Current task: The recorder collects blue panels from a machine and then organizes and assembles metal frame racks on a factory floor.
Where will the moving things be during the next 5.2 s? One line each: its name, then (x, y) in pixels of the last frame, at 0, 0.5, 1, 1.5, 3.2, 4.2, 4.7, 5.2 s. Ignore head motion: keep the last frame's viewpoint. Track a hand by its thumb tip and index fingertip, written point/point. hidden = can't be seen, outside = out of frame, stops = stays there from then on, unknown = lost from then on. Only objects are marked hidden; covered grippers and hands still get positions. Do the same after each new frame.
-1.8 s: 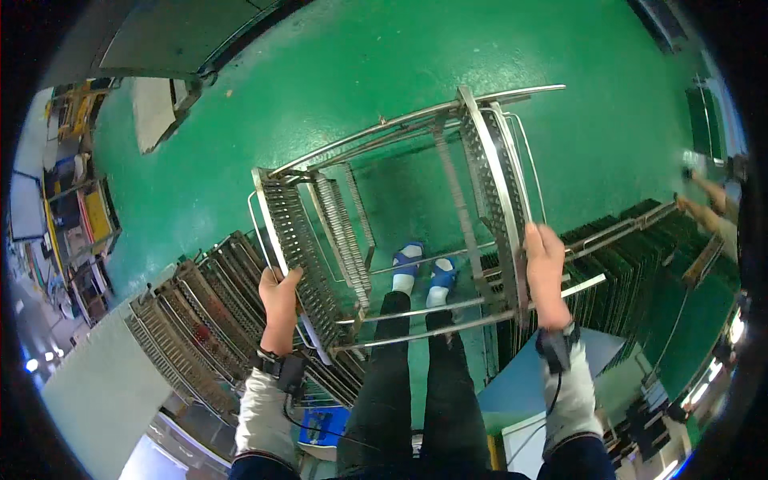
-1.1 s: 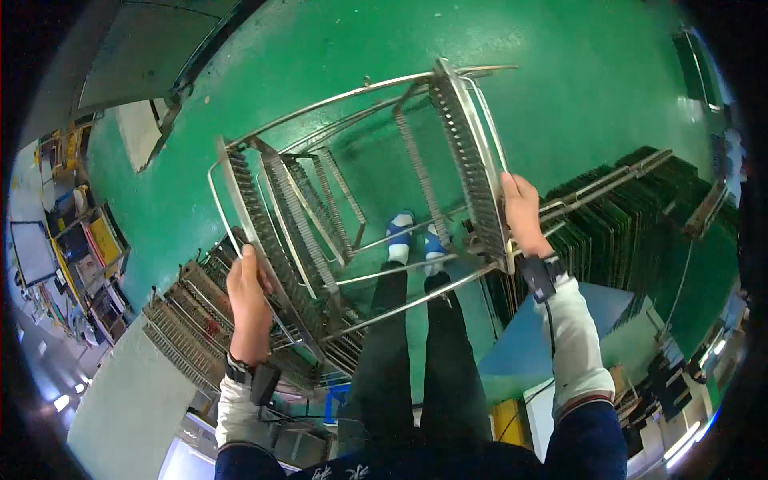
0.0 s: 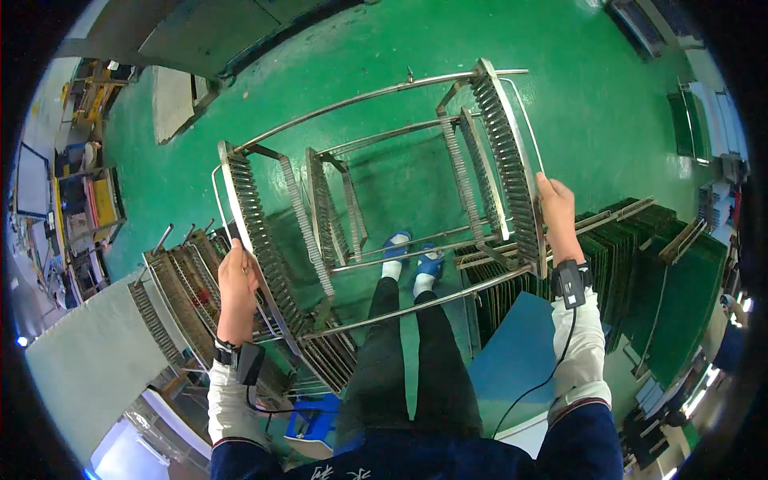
metal frame rack with slotted ends: (384, 204) (362, 269) (367, 306) (362, 335) (188, 275) (189, 281) (197, 280) (197, 280)
left hand: (233, 239)/(242, 262) (238, 317)/(249, 336) (292, 356)/(305, 368) (303, 377)/(318, 386) (157, 290)/(163, 296) (168, 321)/(172, 325) (252, 351)/(256, 350) (324, 204)/(317, 208)
right hand: (540, 173)/(543, 196) (525, 218)/(529, 238) (498, 230)/(504, 246) (496, 289)/(502, 305) (203, 271)/(210, 274) (198, 277)/(211, 279) (427, 214)/(431, 221) (482, 155)/(496, 153)

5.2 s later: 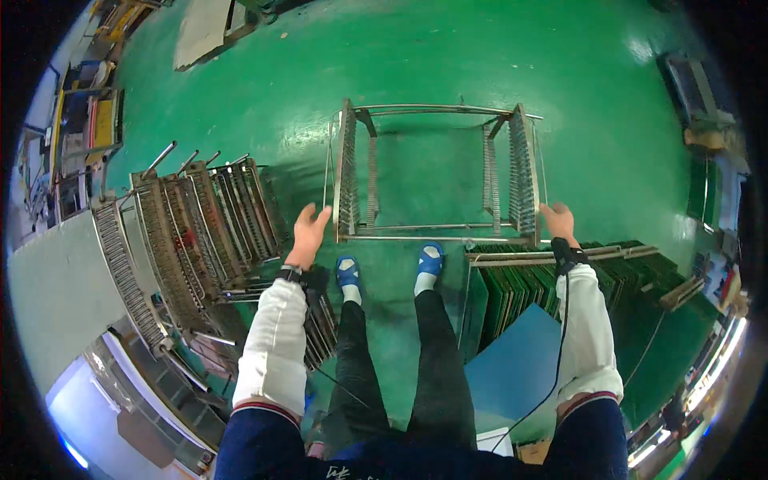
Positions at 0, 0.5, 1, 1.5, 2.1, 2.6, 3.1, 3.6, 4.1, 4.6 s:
metal frame rack with slotted ends: (434, 172) (434, 182) (404, 233) (409, 303) (306, 382) (236, 377) (248, 349) (241, 354) (236, 361) (236, 361)
left hand: (324, 210)/(314, 207) (317, 191)/(322, 203) (283, 284)/(293, 297) (305, 339)/(316, 349) (249, 399)/(258, 405) (190, 419)/(199, 425) (194, 383)/(202, 388) (194, 385)/(201, 389) (195, 392)/(201, 395) (195, 392)/(201, 395)
right hand: (540, 203)/(553, 204) (544, 191)/(546, 211) (550, 228)/(545, 245) (578, 272)/(575, 293) (418, 397)/(421, 408) (326, 371)/(330, 377) (330, 339)/(342, 338) (248, 296)/(257, 294) (246, 302)/(250, 302) (247, 300)/(246, 295)

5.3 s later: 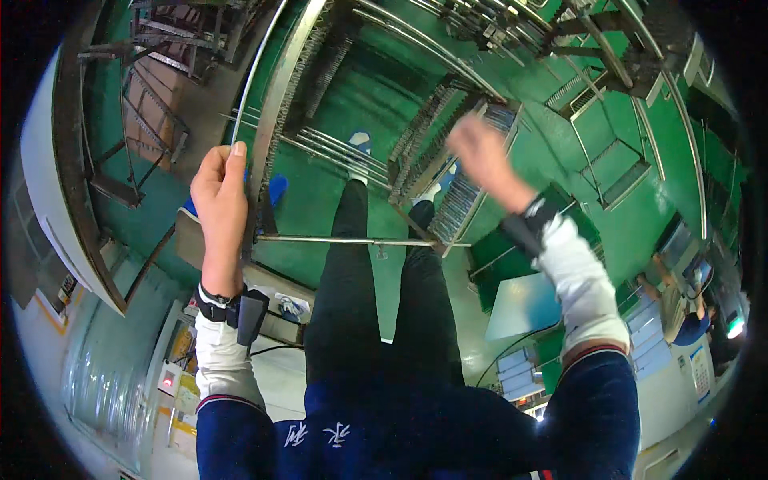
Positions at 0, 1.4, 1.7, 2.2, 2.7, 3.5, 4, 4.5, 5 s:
metal frame rack with slotted ends: (366, 138) (274, 188) (299, 201) (391, 145) (395, 129) (371, 118) (368, 117) (376, 115) (376, 125)
left hand: (238, 145)/(242, 159) (242, 265)/(259, 254) (336, 248)/(356, 247) (431, 186)/(444, 189) (299, 146)/(289, 144) (259, 88)/(256, 107) (266, 91)/(262, 110) (267, 95)/(264, 106) (279, 74)/(274, 91)
right hand: (455, 139)/(458, 140) (352, 228)/(377, 220) (245, 240)/(269, 227) (304, 153)/(310, 153) (355, 174)/(364, 172) (448, 164)/(460, 181) (455, 160)/(469, 175) (440, 165)/(460, 173) (448, 150)/(461, 163)

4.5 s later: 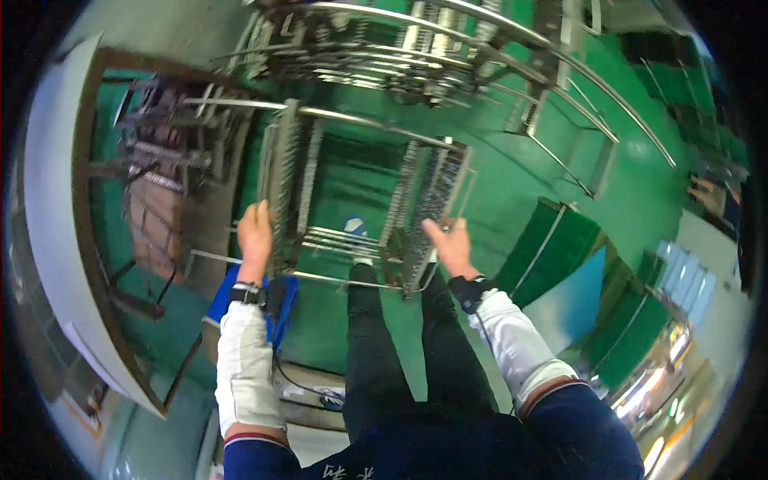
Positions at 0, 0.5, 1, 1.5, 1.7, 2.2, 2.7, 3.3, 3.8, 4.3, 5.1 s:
metal frame rack with slotted ends: (360, 198) (363, 207) (365, 204) (436, 240) (494, 248) (622, 242) (620, 161) (597, 141) (592, 140) (600, 144) (588, 197)
left hand: (264, 202)/(263, 212) (269, 182)/(268, 198) (262, 193)/(259, 214) (301, 242)/(305, 266) (368, 250)/(373, 273) (573, 208)/(568, 225) (585, 118)/(579, 130) (557, 90)/(550, 98) (552, 91)/(549, 100) (560, 100)/(555, 109) (510, 166)/(507, 179)
right hand: (427, 225)/(447, 226) (430, 209)/(446, 216) (445, 224)/(460, 233) (514, 262)/(529, 269) (549, 264)/(559, 270) (644, 272)/(647, 279) (639, 193)/(640, 201) (621, 173)/(622, 180) (619, 162)/(615, 172) (632, 185)/(627, 192) (631, 231)/(625, 243)

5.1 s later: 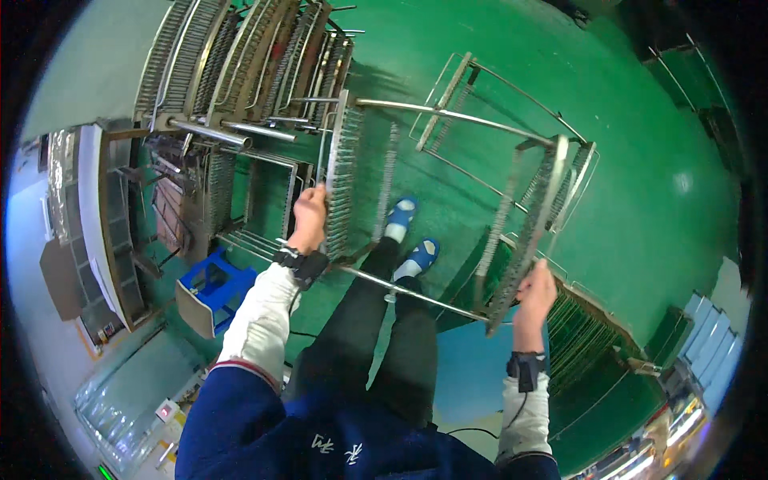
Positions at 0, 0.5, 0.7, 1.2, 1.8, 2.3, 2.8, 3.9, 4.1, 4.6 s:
metal frame rack with slotted ends: (432, 210) (405, 215) (411, 211) (413, 208) (421, 206) stops
metal frame rack with slotted ends: (504, 138) (504, 138) (504, 138) (504, 138) (504, 138) (504, 138) (506, 144) (503, 150) (512, 145) (575, 157)
left hand: (322, 184)/(326, 197) (332, 192)/(326, 202) (348, 183)/(345, 193) (360, 182)/(353, 192) (384, 170)/(388, 163) (437, 130)/(434, 124) (443, 120)/(418, 107) (442, 122)/(426, 111) (450, 107)/(434, 106) (501, 173)/(491, 180)
right hand: (543, 262)/(531, 280) (478, 259)/(471, 274) (474, 253)/(468, 263) (459, 250)/(455, 264) (516, 206)/(502, 216) (506, 204)/(501, 208) (543, 158)/(546, 165) (583, 188)/(584, 202) (606, 183)/(599, 197) (678, 190)/(665, 198)

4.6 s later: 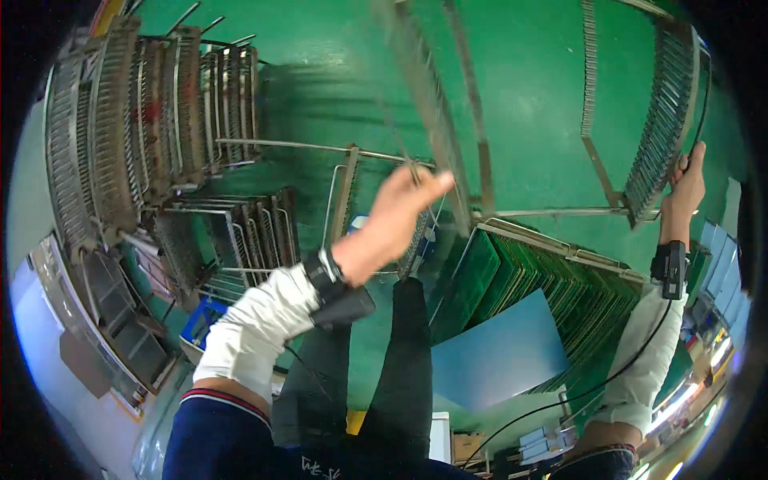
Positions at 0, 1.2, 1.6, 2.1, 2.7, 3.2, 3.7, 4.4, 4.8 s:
metal frame rack with slotted ends: (552, 108) (409, 243) (403, 248) (407, 252) (402, 252) (391, 247) (387, 248) (404, 243) (389, 240)
left hand: (441, 175)/(433, 183) (447, 315)/(464, 311) (327, 284)/(329, 287) (327, 222)/(322, 219) (329, 223)/(322, 223) (312, 218)/(322, 224) (303, 276)/(314, 271) (330, 250)/(335, 260) (325, 256)/(329, 267)
right hand: (699, 145)/(683, 156) (341, 289)/(361, 273) (338, 292)/(350, 286) (465, 223)/(487, 217) (460, 205)/(486, 208) (462, 210)/(486, 213) (463, 214)/(490, 218) (472, 216)/(500, 219) (448, 218)/(467, 214)

